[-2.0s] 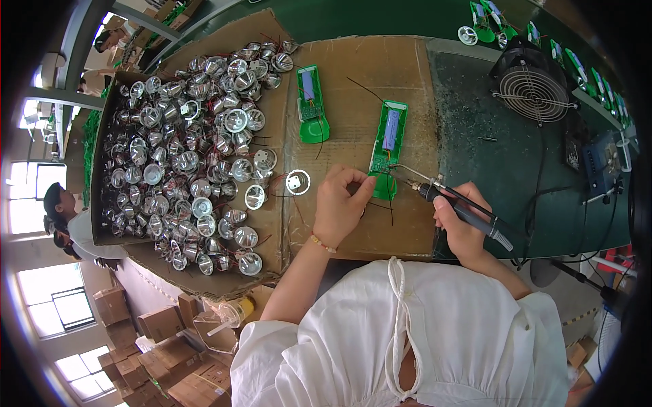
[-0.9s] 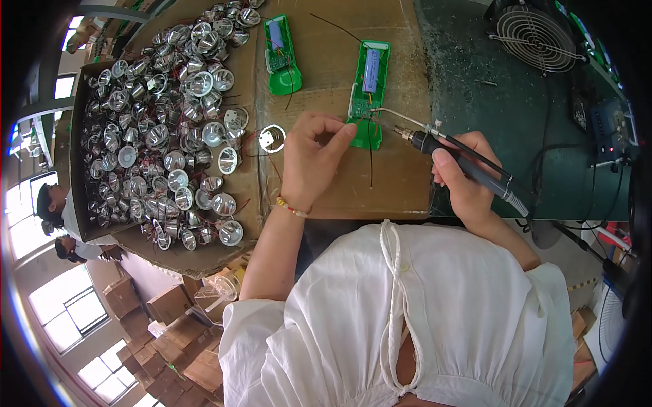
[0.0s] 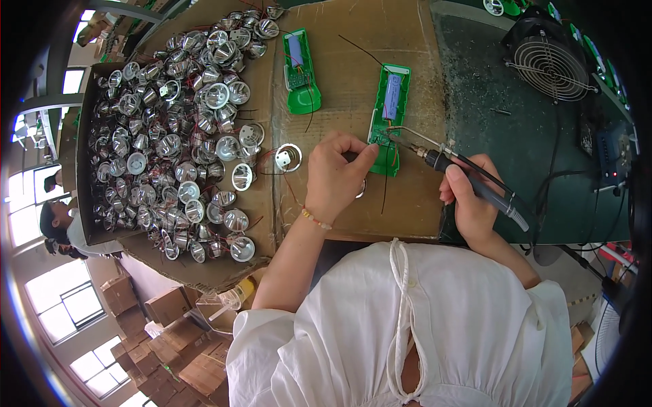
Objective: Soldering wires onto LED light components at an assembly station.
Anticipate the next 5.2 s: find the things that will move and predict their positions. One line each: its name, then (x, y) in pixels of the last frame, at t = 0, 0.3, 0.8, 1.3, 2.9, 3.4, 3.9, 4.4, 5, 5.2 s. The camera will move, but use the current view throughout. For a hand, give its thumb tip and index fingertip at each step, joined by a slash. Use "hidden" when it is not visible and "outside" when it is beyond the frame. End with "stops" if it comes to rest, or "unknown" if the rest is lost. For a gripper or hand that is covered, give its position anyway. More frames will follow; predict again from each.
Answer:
soldering iron with solder feeder: (469, 180) (479, 177) (499, 156) (505, 156) (523, 149) (517, 160) (478, 198) (475, 197) (485, 200) (487, 201)
green lamp housing with battery: (388, 119) (388, 114) (405, 11) outside stops
green lamp housing with battery: (301, 71) (301, 71) (301, 71) (305, 85) (388, 131) stops
silver LED reflector with wires: (361, 188) (357, 192) (412, 65) (416, 16) stops
silver LED reflector with wires: (288, 157) (288, 157) hidden hidden (326, 165) (330, 178) (346, 188) (361, 198) (361, 194) hidden
left hand: (372, 148)/(364, 151) (370, 146)/(363, 148) (385, 34)/(381, 39) (320, 55)/(305, 33) (335, 154)/(313, 148) (330, 154)/(326, 139) (375, 165)/(369, 166) (377, 164)/(370, 165) (372, 194)/(372, 166) (370, 200)/(375, 185)
right hand: (449, 168)/(455, 168) (465, 167)/(471, 165) (487, 145)/(492, 148) (487, 135)/(489, 137) (510, 132)/(507, 139) (504, 140)/(503, 140) (454, 191)/(463, 186) (449, 188)/(459, 187) (464, 187)/(469, 185) (465, 191)/(471, 186)

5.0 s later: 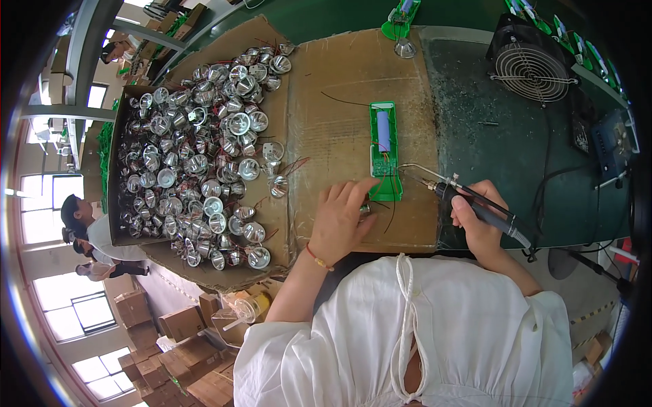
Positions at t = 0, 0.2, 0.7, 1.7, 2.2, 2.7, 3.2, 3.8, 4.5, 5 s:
soldering iron with solder feeder: (477, 207) (478, 207) (464, 202) (468, 190) (515, 152) (487, 129) hidden hidden (450, 101) (452, 106)
green lamp housing with battery: (384, 151) (384, 151) (384, 151) (384, 147) (354, 59) (293, 17) stops
silver LED reflector with wires: (364, 208) hidden hidden (359, 211) (373, 91) (271, 51) stops
left hand: (375, 208)/(373, 182) (374, 214)/(377, 201) (380, 180)/(371, 185) (383, 177)/(375, 186) (360, 74)/(356, 80) (194, 232)/(159, 243) (216, 223)/(198, 220) (216, 227)/(206, 224) stops
right hand: (456, 196)/(462, 195) (456, 200)/(463, 196) (440, 194)/(449, 192) (450, 183)/(456, 182) (500, 141)/(501, 147) (484, 140)/(486, 137) (457, 144)/(459, 135) (438, 115)/(445, 107) (448, 112)/(453, 103) (446, 111)/(451, 103)

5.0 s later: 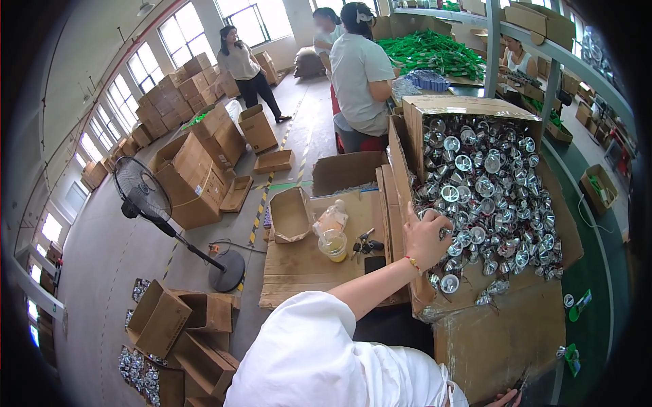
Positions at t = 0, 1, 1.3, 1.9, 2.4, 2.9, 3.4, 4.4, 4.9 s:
soldering iron with solder feeder: (517, 390) (514, 394) (513, 395) (510, 398) stops

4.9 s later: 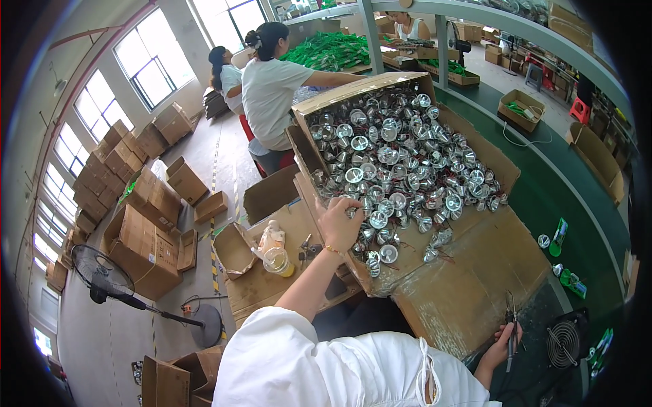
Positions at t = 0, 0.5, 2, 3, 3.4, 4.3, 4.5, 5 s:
soldering iron with solder feeder: (511, 332) (507, 337) (514, 331) (514, 321) (513, 319) (520, 325) (512, 315) (511, 331)
left hand: (360, 209)/(357, 205) (357, 210)/(356, 205) (362, 208)/(360, 204) (366, 207)/(364, 204) (280, 172)/(257, 172) (481, 306)/(511, 281) (406, 184)/(407, 158) (374, 158)/(364, 137)

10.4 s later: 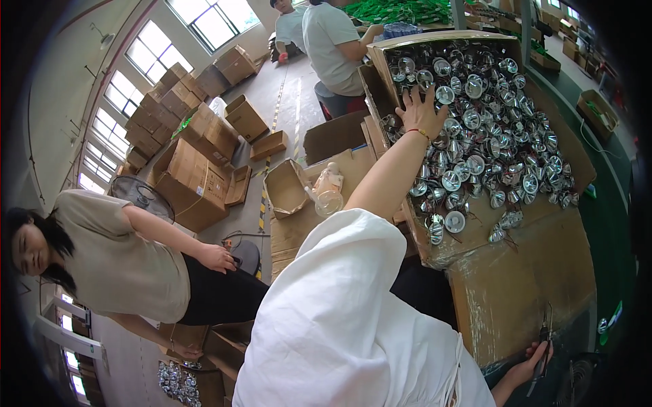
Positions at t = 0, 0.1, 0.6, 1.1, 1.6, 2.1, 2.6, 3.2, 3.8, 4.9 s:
left hand: (446, 109)/(431, 85) (448, 109)/(431, 85) (447, 107)/(432, 85) (450, 110)/(435, 86) (450, 111)/(435, 87) (450, 111)/(435, 86) (453, 114)/(439, 87) (445, 110)/(430, 92) (464, 128)/(457, 102) (442, 106)/(427, 91)

